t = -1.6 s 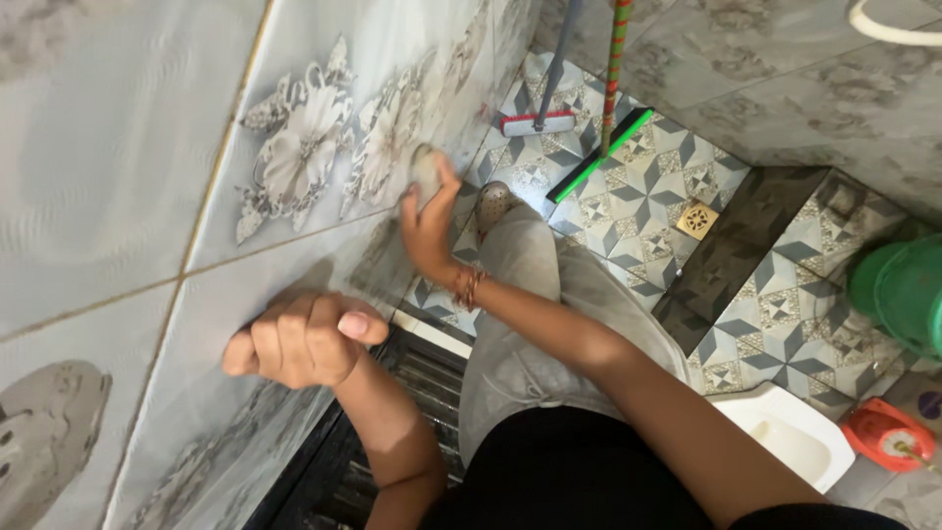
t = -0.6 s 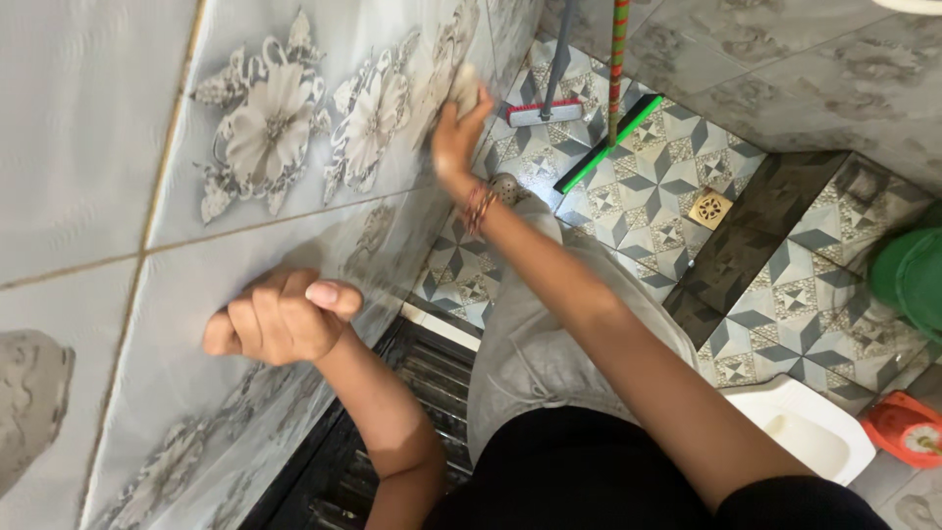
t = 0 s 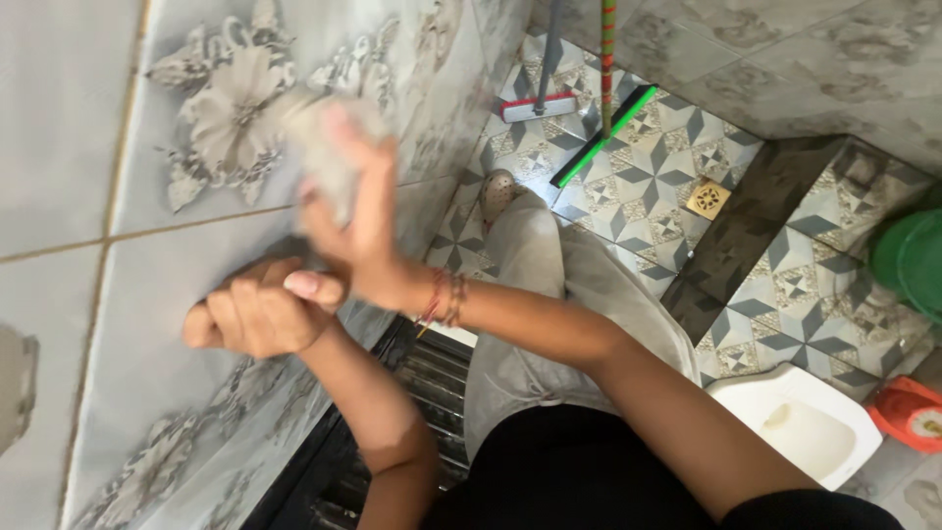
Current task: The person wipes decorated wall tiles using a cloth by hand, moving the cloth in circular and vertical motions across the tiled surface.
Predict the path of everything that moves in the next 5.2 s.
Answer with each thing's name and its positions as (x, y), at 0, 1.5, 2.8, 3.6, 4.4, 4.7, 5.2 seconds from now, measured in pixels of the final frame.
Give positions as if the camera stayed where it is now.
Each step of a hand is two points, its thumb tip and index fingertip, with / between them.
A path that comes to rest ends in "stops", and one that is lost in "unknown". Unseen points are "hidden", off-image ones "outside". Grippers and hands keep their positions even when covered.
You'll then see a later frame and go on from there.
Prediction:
folded grey-beige cloth: (327, 147) (423, 156) (462, 136) (457, 74) (480, 132) (463, 30) (498, 96)
left hand: (287, 276)/(294, 272) (373, 255)/(352, 254) (416, 199)/(407, 208) (440, 175)/(432, 189) stops
right hand: (332, 181)/(359, 122) (410, 180)/(429, 150) (455, 148)/(476, 126) (449, 95)/(479, 55) (472, 133)/(492, 121) (462, 66)/(490, 20) (488, 105)/(509, 87)

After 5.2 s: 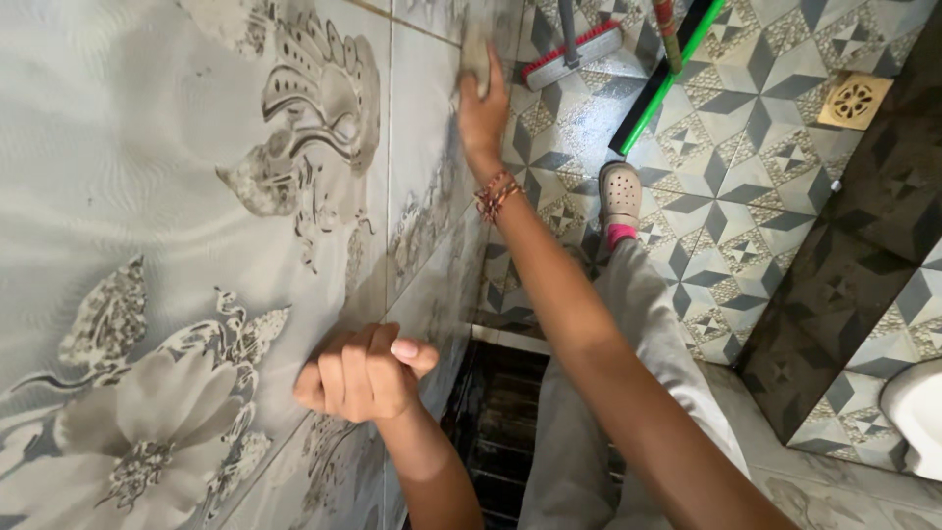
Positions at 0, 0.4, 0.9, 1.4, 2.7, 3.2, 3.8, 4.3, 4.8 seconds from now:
folded grey-beige cloth: (475, 56) (450, 81) (288, 125) (141, 339) hidden outside hidden hidden hidden
left hand: (383, 337)/(387, 334) (375, 329)/(377, 349) (281, 520)/(316, 455) outside outside outside unknown
right hand: (466, 75)/(486, 36) (439, 100)/(462, 63) (307, 162)/(279, 77) (168, 382)/(146, 276) unknown

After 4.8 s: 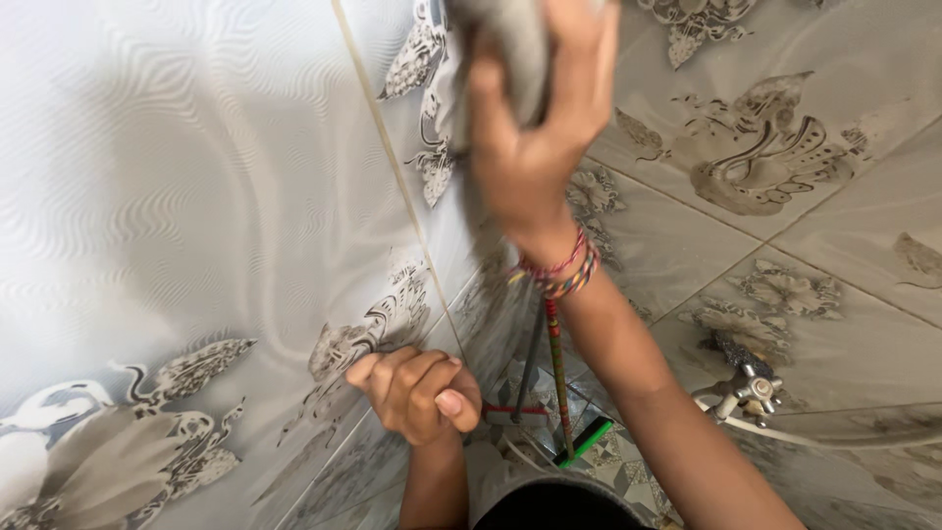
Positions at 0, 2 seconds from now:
folded grey-beige cloth: (508, 52) (579, 94)
left hand: (441, 380)/(449, 361) (452, 465)/(458, 420)
right hand: (471, 78)/(525, 8) (558, 73)/(577, 74)

